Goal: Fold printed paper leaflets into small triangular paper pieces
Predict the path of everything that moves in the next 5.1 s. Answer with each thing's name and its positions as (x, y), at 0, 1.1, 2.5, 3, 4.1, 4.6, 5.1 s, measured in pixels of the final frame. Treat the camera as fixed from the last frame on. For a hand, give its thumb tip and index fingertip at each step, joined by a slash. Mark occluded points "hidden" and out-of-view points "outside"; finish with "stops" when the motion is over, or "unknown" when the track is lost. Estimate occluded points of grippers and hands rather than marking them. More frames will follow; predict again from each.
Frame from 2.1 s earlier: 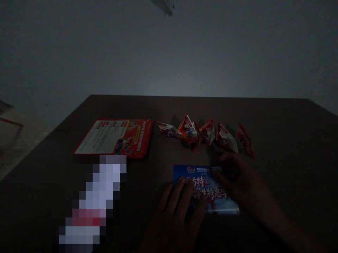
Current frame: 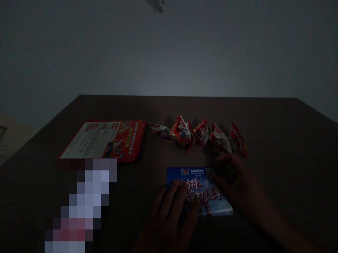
left hand: (195, 238)/(197, 202) (196, 240)/(197, 201) (196, 240)/(199, 202) (196, 246)/(196, 201) (196, 252)/(188, 221) (187, 247)/(183, 219) (185, 240)/(178, 227)
right hand: (212, 172)/(216, 163) (211, 172)/(216, 158) (212, 172)/(215, 159) (213, 178)/(209, 173) (197, 210)/(193, 176) (203, 213)/(195, 176) (228, 208)/(208, 175)

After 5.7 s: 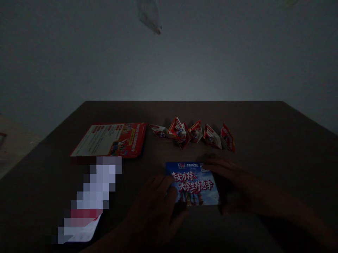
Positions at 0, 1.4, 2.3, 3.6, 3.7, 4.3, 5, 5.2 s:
blue printed paper leaflet: (191, 183) (188, 186) (192, 180) (192, 182) (190, 183) (185, 174) (190, 172) (192, 182)
left hand: (182, 208)/(178, 198) (177, 204)/(186, 199) (178, 202)/(176, 207) (172, 209)/(189, 193) (175, 208)/(189, 193) (171, 195)/(180, 182) (171, 193)/(180, 175) (173, 195)/(183, 178)
right hand: (225, 209)/(204, 168) (209, 193)/(194, 176) (204, 184)/(201, 159) (208, 183)/(202, 177) (208, 186)/(200, 184) (207, 186)/(198, 176) (198, 173)/(200, 153) (198, 180)/(198, 159)

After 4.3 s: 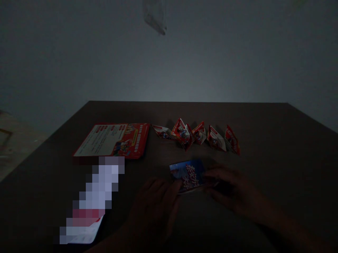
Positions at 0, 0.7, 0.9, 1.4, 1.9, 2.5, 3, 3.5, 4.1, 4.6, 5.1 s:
blue printed paper leaflet: (189, 177) (194, 175) (196, 186) (213, 214) (219, 227) (199, 222) (207, 236) (202, 231) (198, 229) (194, 233) (193, 235)
left hand: (174, 198)/(183, 185) (175, 196)/(184, 178) (177, 198)/(187, 182) (192, 222)/(193, 194) (189, 225)/(197, 210) (180, 207)/(182, 211) (178, 222)/(189, 205) (181, 212)/(177, 220) (180, 210)/(179, 221) (181, 207)/(181, 219) (179, 203)/(180, 218)
right hand: (211, 190)/(202, 179) (202, 176)/(204, 156) (202, 183)/(202, 161) (218, 195)/(201, 176) (212, 198)/(199, 179) (221, 213)/(193, 193) (197, 200)/(191, 190) (204, 199)/(199, 193) (205, 201)/(206, 205) (203, 206)/(207, 219) (205, 200)/(203, 213)

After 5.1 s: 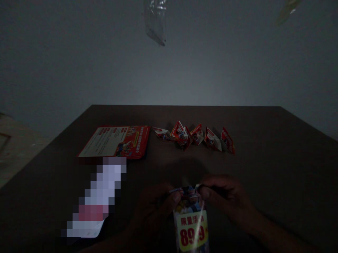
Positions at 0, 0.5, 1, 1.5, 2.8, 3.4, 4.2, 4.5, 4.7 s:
blue printed paper leaflet: (191, 221) (191, 220) (187, 222) (187, 218) (182, 212) (183, 209) (179, 202) (179, 202) (178, 199)
left hand: (178, 195)/(179, 209) (179, 192)/(179, 206) (181, 191)/(181, 202) (180, 188)/(180, 198) (176, 182)/(177, 189) (174, 179)/(174, 185) (170, 176)/(170, 178) stops
right hand: (201, 191)/(200, 203) (199, 191)/(202, 207) (193, 198)/(194, 209) (193, 199)/(200, 216) (192, 207)/(200, 217) (193, 207)/(201, 218) (197, 209)/(199, 219) (198, 213)/(203, 222) (199, 210)/(203, 221)

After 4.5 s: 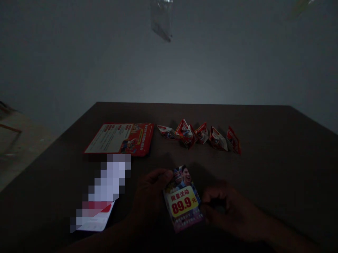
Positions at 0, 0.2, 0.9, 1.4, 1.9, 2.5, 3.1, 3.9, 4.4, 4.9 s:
blue printed paper leaflet: (182, 199) (181, 196) (194, 185) (202, 186) (201, 189) (190, 192) (189, 192) (185, 193) (190, 193) (190, 194)
left hand: (174, 173)/(173, 176) (174, 171)/(172, 174) (173, 175)/(173, 183) (175, 181)/(177, 199) (173, 180)/(172, 170) (179, 198)/(186, 183) (173, 200)/(180, 190) (174, 205)/(182, 187) (179, 209)/(182, 190) (181, 205)/(180, 199)
right hand: (201, 211)/(207, 221) (202, 209)/(207, 219) (213, 173)/(217, 187) (223, 167)/(223, 177) (215, 167)/(218, 179) (196, 200)/(184, 186) (196, 201)/(187, 186) (196, 205)/(180, 187) (205, 198)/(199, 184) (197, 214)/(190, 186)

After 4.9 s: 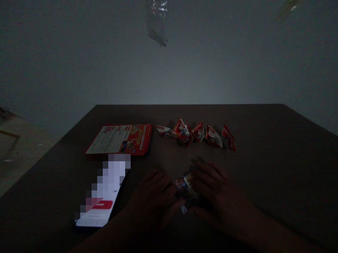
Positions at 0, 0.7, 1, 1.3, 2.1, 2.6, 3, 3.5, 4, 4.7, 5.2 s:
blue printed paper leaflet: (187, 188) (189, 193) (187, 184) (189, 190) (188, 189) (192, 177) (191, 174) (193, 173) stops
left hand: (179, 199)/(178, 194) (172, 189)/(173, 194) (170, 185)/(172, 189) (171, 188)/(173, 191) (169, 204)/(179, 193) (172, 200)/(180, 193) (180, 205)/(188, 193) (190, 215)/(195, 193) (189, 215)/(192, 195) (187, 215)/(191, 197) (186, 214)/(191, 197)
right hand: (193, 207)/(187, 181) (200, 205)/(190, 188) (198, 221)/(190, 198) (198, 204)/(186, 198) (196, 206)/(189, 204) (198, 188)/(196, 195) (198, 184)/(200, 194) (199, 181)/(202, 193) (198, 182)/(202, 193) (198, 180)/(202, 191) (198, 179)/(203, 188)

